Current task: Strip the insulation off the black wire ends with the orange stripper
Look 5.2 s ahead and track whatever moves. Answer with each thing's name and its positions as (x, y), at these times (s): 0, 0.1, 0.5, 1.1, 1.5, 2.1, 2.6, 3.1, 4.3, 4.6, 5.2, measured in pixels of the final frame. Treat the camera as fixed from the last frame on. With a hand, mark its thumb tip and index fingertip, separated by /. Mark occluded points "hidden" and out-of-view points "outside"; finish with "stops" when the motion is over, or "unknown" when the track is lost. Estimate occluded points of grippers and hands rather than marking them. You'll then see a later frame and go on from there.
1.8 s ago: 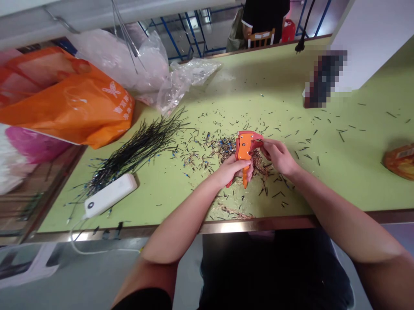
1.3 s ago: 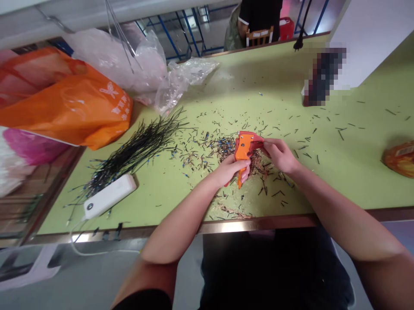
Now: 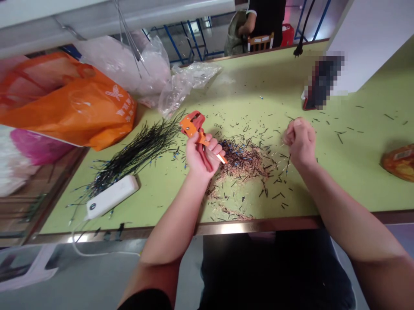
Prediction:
orange wire stripper: (199, 134) (211, 138) (241, 154) (244, 157) (244, 153) (237, 150) (229, 144) (244, 156) (243, 156) (239, 153) (241, 145)
short black wire: hidden hidden hidden hidden (264, 146) (261, 148) (262, 148) (263, 150) (260, 149) (260, 149) (268, 139)
left hand: (203, 130)/(210, 144) (209, 131)/(218, 143) (241, 155)/(251, 168) (248, 180)/(258, 172) (254, 174)/(260, 161) (248, 154)/(249, 159) (238, 144)/(245, 144) (238, 144)/(255, 168) (234, 144)/(247, 172) (234, 139)/(248, 166) (239, 144)/(248, 150)
right hand: (295, 119)/(291, 138) (280, 126)/(279, 144) (258, 147)/(265, 163) (256, 152)/(264, 166) (258, 147)/(269, 159) (258, 145)/(268, 160) (260, 146)/(267, 160) (257, 149)/(267, 162) (250, 156)/(252, 168) (255, 150)/(264, 164) (267, 139)/(263, 148)

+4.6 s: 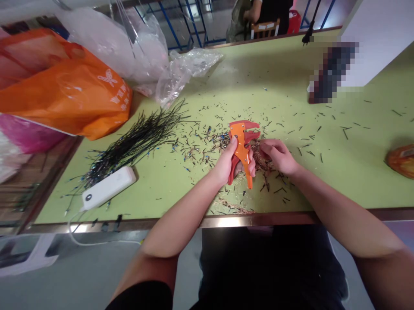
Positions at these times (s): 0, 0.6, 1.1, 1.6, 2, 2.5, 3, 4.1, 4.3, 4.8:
orange wire stripper: (241, 146) (244, 138) (247, 141) (251, 147) (256, 149) (257, 151) (244, 140) (243, 141) (246, 142) (248, 146)
short black wire: (263, 143) (272, 132) (259, 139) hidden hidden hidden (259, 138) (273, 130) stops
left hand: (236, 132)/(251, 160) (242, 137)/(250, 143) (243, 142)/(258, 146) (246, 146)/(261, 153) (251, 148)/(265, 154) (252, 149)/(266, 158) (239, 133)/(256, 145) (241, 136)/(254, 147) (244, 140)/(256, 149) (245, 141)/(256, 158)
right hand: (258, 143)/(267, 158) (271, 133)/(266, 142) (266, 140)/(260, 143) (263, 147)/(263, 154) (265, 149)/(263, 154) (265, 151)/(264, 156) (261, 140)/(259, 147) (270, 130)/(264, 135) (269, 130)/(266, 138) (270, 132)/(269, 142)

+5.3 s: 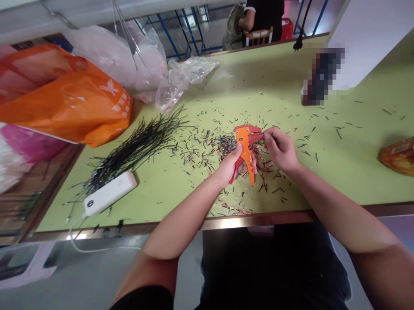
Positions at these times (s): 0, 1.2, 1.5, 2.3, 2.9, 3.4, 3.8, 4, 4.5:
short black wire: (265, 133) (264, 135) (266, 134) (260, 144) (259, 147) stops
left hand: (241, 140)/(253, 158) (249, 143)/(250, 161) (242, 141)/(250, 160) (239, 143)/(252, 163) (235, 138)/(251, 163) (237, 140)/(251, 163) (241, 143)/(249, 166) (241, 142)/(249, 167) (240, 138)/(246, 168)
right hand: (265, 133)/(265, 143) (264, 135)/(264, 143) (266, 133)/(264, 143) (257, 143)/(254, 151) (255, 147)/(250, 153) (252, 147)/(249, 153) stops

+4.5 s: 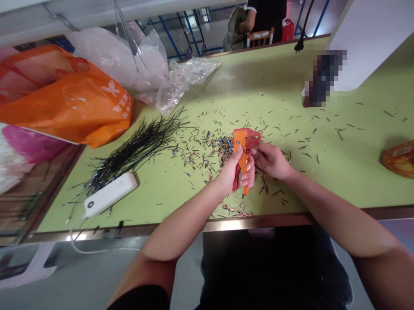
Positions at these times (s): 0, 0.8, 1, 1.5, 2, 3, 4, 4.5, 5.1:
orange wire stripper: (242, 153) (238, 146) (239, 146) (245, 151) (246, 152) (205, 137) (243, 156) (242, 155) (240, 153)
short black wire: (258, 151) (263, 132) (264, 134) (266, 138) (268, 141) hidden hidden (259, 150) (259, 149)
left hand: (241, 139)/(247, 170) (240, 140)/(248, 160) (241, 143)/(249, 161) (246, 146)/(252, 166) (249, 147)/(250, 169) (202, 126)/(215, 147) (235, 145)/(251, 173) (241, 146)/(250, 173) (235, 138)/(245, 172)
right hand: (251, 151)/(247, 156) (267, 136)/(262, 133) (267, 137)/(265, 137) (266, 141)/(267, 138) (265, 144)/(265, 138) (295, 116)/(295, 125) unknown

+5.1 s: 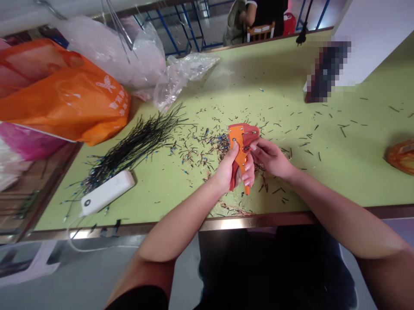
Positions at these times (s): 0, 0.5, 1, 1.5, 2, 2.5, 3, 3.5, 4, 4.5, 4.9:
orange wire stripper: (239, 150) (235, 144) (234, 139) (232, 130) (212, 121) (205, 124) (210, 123) (234, 142) (238, 145) stops
short black wire: (259, 146) (262, 135) (264, 150) (233, 191) (247, 162) (260, 132) (265, 128) (266, 127) (265, 130) (263, 132) (263, 133)
left hand: (234, 135)/(245, 170) (232, 131)/(245, 160) (236, 133)/(246, 146) (239, 134)/(247, 144) (214, 125)/(230, 131) (206, 121)/(232, 133) (218, 124)/(230, 128) (247, 152)/(245, 155) (250, 156)/(248, 158) (254, 154)/(248, 162) (256, 153)/(246, 165)
right hand: (250, 146)/(247, 152) (258, 135)/(256, 142) (255, 151)/(246, 150) (235, 188)/(221, 192) (276, 137)/(267, 150) (263, 135)/(254, 138) (267, 128)/(263, 131) (268, 128)/(263, 129) (264, 132)/(261, 137) (264, 135)/(262, 140) (264, 135)/(264, 141)

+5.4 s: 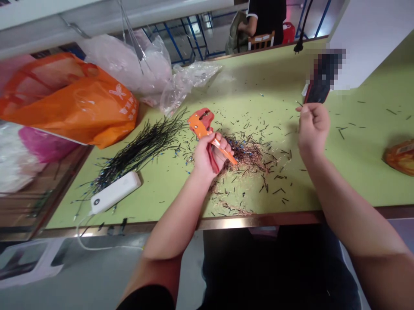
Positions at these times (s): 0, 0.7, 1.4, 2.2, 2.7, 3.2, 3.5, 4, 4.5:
orange wire stripper: (205, 133) (241, 153) (241, 152) (239, 147) (242, 150) stops
short black wire: (301, 105) (261, 147) (260, 147) (265, 131) (262, 135) (261, 136) (260, 136) (262, 138) (264, 138)
left hand: (221, 133)/(223, 145) (251, 164)/(254, 170) (256, 159)/(248, 170) (250, 156)/(249, 159) (253, 159)/(252, 164) (253, 157)/(251, 164) (253, 157)/(250, 163) (256, 158)/(249, 170) (258, 158)/(249, 170)
right hand: (298, 108)/(292, 116) (253, 148)/(250, 154) (251, 150)/(249, 154) (264, 132)/(262, 138) (262, 136)/(260, 141) (260, 136)/(261, 144) (258, 138)/(261, 146) (261, 139)/(263, 147) (262, 137)/(265, 146)

